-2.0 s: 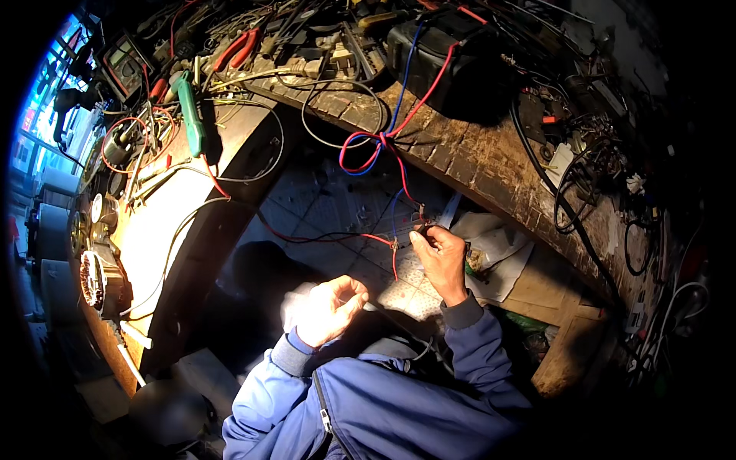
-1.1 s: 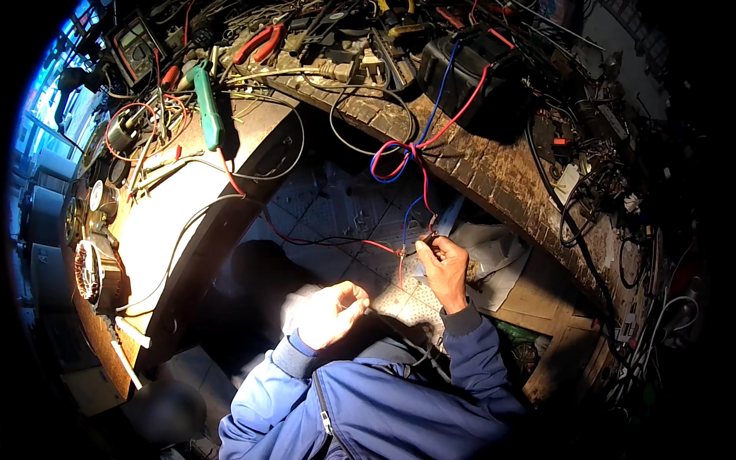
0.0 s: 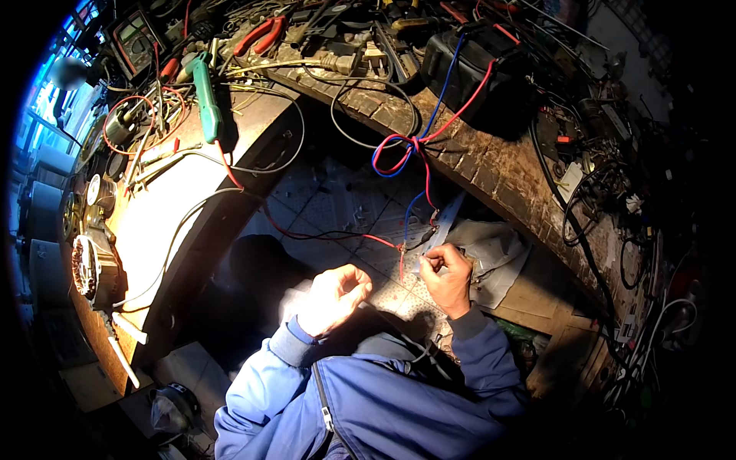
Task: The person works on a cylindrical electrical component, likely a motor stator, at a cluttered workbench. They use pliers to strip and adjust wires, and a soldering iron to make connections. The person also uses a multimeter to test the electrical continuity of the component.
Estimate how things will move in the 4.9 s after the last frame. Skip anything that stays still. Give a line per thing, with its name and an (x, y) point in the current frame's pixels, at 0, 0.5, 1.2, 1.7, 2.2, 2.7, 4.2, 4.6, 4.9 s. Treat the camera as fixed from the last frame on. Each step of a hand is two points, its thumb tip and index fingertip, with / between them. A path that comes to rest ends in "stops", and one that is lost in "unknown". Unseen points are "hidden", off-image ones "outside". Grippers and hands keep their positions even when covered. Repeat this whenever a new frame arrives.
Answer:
small black alligator clip: (427, 236) (429, 236) (432, 236) (463, 244) (563, 173) (540, 64) hidden hidden hidden
left hand: (367, 288)/(366, 287) (371, 264)/(372, 260) (381, 266)/(382, 259) (377, 276)/(378, 270) (371, 282)/(373, 275) (368, 286)/(370, 279) (357, 277)/(359, 273) stops
right hand: (421, 258)/(430, 255) (406, 261)/(408, 245) (429, 246)/(434, 239) (452, 235)/(455, 230) (535, 151)/(548, 130) (523, 75)/(515, 31) (486, 96)/(511, 29) (510, 70)/(521, 52) (511, 63)/(515, 54)

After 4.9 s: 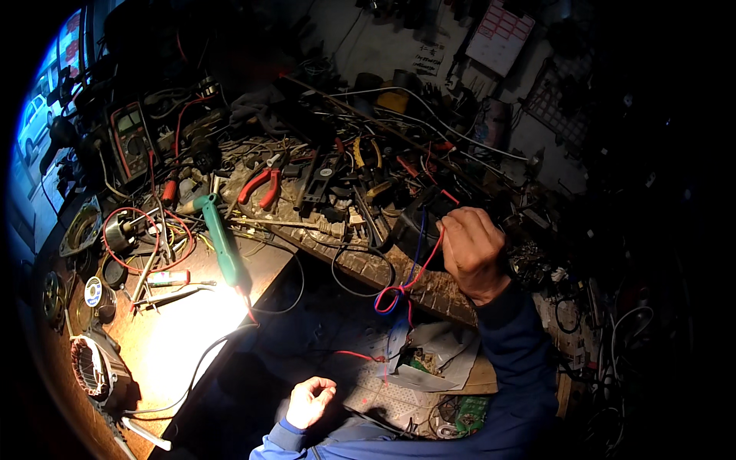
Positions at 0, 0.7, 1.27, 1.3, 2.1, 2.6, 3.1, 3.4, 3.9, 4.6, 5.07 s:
left hand: (333, 389)/(334, 385) (336, 387)/(336, 381) (287, 434)/(288, 429) (286, 435)/(286, 431) outside unknown
right hand: (445, 225)/(448, 219) (460, 213)/(453, 199) (421, 260)/(439, 263) (419, 262)/(437, 264) (310, 335)/(309, 329) (129, 357)/(127, 348) (88, 333)/(88, 328) (102, 351)/(99, 345) (109, 365)/(103, 357) (111, 369)/(103, 359) (107, 367)/(99, 363)

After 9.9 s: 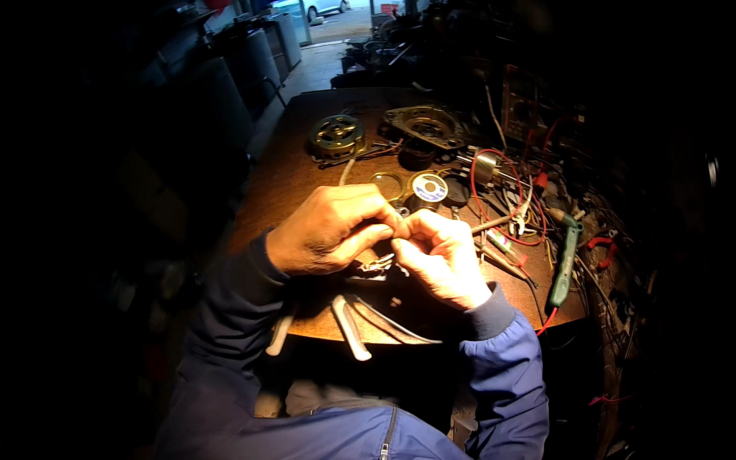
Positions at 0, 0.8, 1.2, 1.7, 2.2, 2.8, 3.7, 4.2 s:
thin pale insulating sleeve: hidden hidden hidden (286, 252) (286, 252) (286, 252) (285, 231) (317, 175)
left hand: (387, 233)/(387, 227) (371, 218)/(378, 206) (371, 220)/(379, 209) (324, 182)/(322, 177) (267, 135)/(271, 135) (255, 145)/(259, 145) (278, 238)/(273, 235) (306, 194)/(316, 182)
right hand: (390, 248)/(391, 241) (408, 235)/(399, 223) (398, 244)/(394, 236) (403, 243)/(401, 237) (412, 242)/(411, 236) (416, 240)/(419, 235) (411, 231)/(414, 227) (407, 231)/(406, 224)

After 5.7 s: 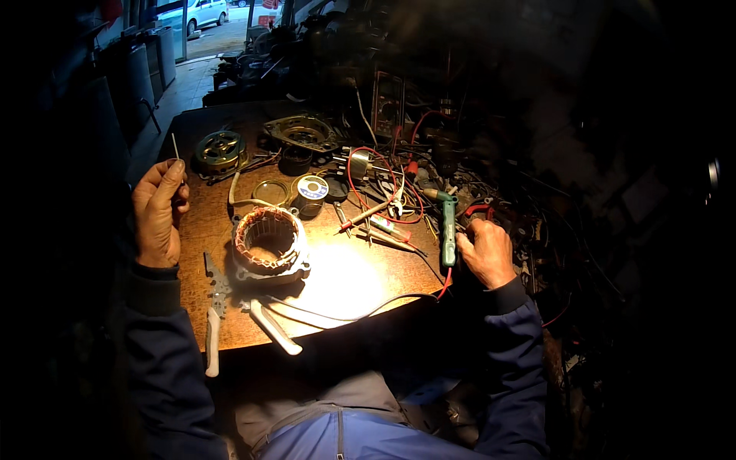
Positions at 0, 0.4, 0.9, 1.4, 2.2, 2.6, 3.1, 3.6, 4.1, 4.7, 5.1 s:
white-handled wire stripper pliers: (228, 305) (228, 305) (228, 305) (223, 298) (274, 310) (302, 320) (339, 324) (297, 331) (292, 326) (273, 324) (267, 321)
thin pale insulating sleeve: (176, 147) (171, 154) (169, 147) (157, 155) (260, 295) (305, 329) (269, 290) (275, 295) (276, 298) (256, 295) (249, 292)
black test lead with clip: (351, 320) (351, 320) (351, 320) (351, 320) (383, 307) (385, 316) (392, 314) (387, 312) (384, 312) (373, 310) (373, 309)
left hand: (179, 162)/(180, 167) (171, 165)/(175, 159) (183, 154)/(182, 162) (171, 164)/(175, 169) (255, 303)/(264, 292) (303, 334)/(306, 325) (265, 301)/(264, 297) (263, 301)/(262, 291) (262, 309)/(263, 299) (245, 305)/(246, 305) (240, 302)/(239, 305)
right hand: (460, 234)/(473, 235) (441, 236)/(453, 238) (370, 332)/(378, 321) (275, 328)/(283, 312) (303, 342)/(316, 305) (296, 383)/(319, 307) (344, 368)/(339, 313) (322, 384)/(327, 321) (320, 381)/(323, 318) (305, 378)/(297, 323) (299, 371)/(293, 330)

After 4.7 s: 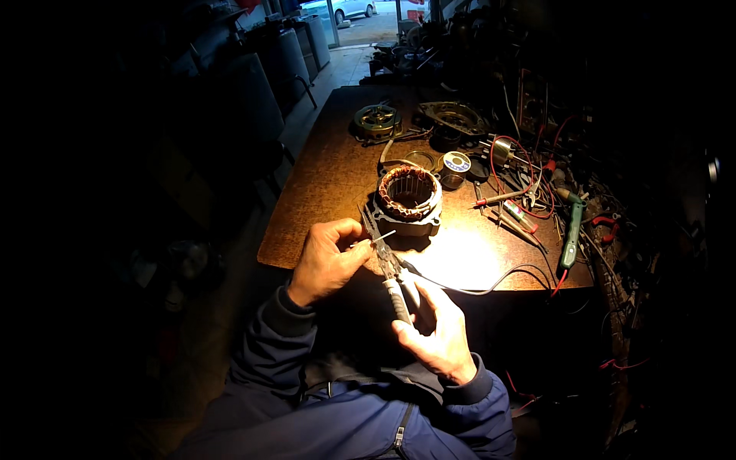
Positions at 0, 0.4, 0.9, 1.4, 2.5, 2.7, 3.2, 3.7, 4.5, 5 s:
white-handled wire stripper pliers: (389, 264) (385, 261) (377, 261) (379, 261) (498, 166) (510, 170) (504, 177) (499, 171) stops
thin pale insulating sleeve: (383, 236) (378, 234) (370, 235) (358, 240) hidden hidden (349, 188) (350, 174) (351, 148) (320, 130)
left hand: (369, 245)/(370, 246) (366, 243)/(365, 245) (360, 243)/(358, 246) (359, 242)/(358, 244) (365, 221)/(367, 211) (364, 222)/(365, 214) (348, 189)/(352, 178) (336, 120)/(343, 115) (335, 136)/(341, 142) (312, 122)/(318, 120)
right hand: (394, 326)/(410, 277) (393, 317)/(404, 283) (392, 315)/(400, 285) (393, 309)/(398, 285) (479, 207)/(526, 187) (492, 201)/(533, 184) (484, 201)/(501, 188) (384, 178)/(381, 153) (402, 143)/(400, 126) (385, 159)/(379, 142)

